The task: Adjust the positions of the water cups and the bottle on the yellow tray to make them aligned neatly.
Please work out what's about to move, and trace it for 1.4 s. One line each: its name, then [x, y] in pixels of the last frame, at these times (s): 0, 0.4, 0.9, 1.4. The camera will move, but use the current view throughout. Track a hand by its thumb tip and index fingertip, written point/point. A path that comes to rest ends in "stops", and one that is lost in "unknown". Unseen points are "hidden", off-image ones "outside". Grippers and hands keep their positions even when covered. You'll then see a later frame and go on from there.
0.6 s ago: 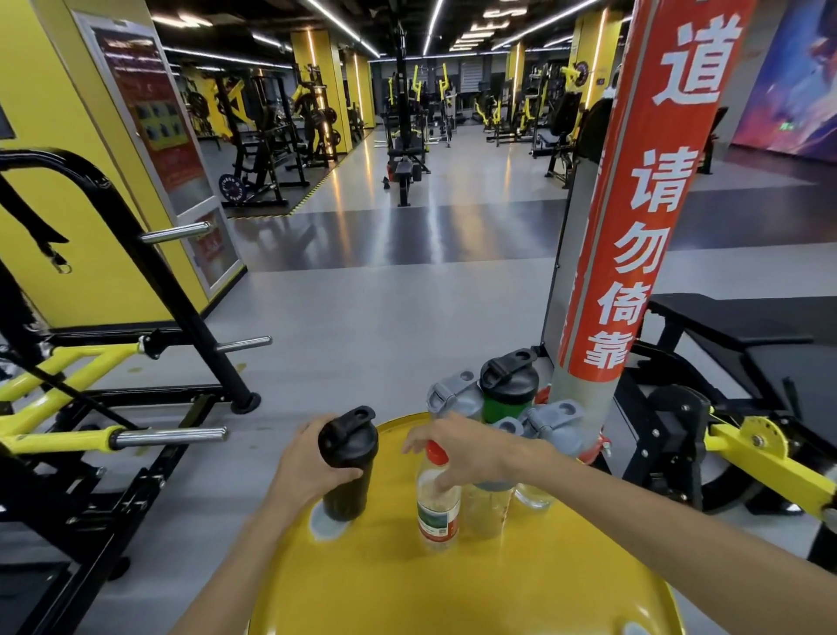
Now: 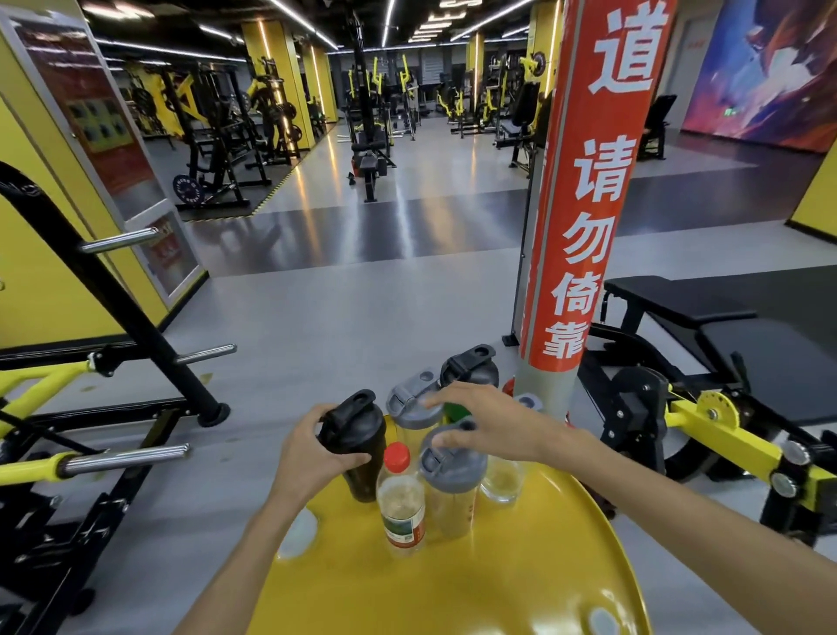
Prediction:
black shaker bottle: [357, 446] [364, 459] stops
left hand: [371, 459]/[345, 413] [379, 475]/[353, 422] [380, 489]/[359, 430] [377, 497]/[343, 416]
right hand: [430, 437]/[422, 398] [446, 433]/[440, 399] [459, 483]/[432, 424] [470, 488]/[432, 424]

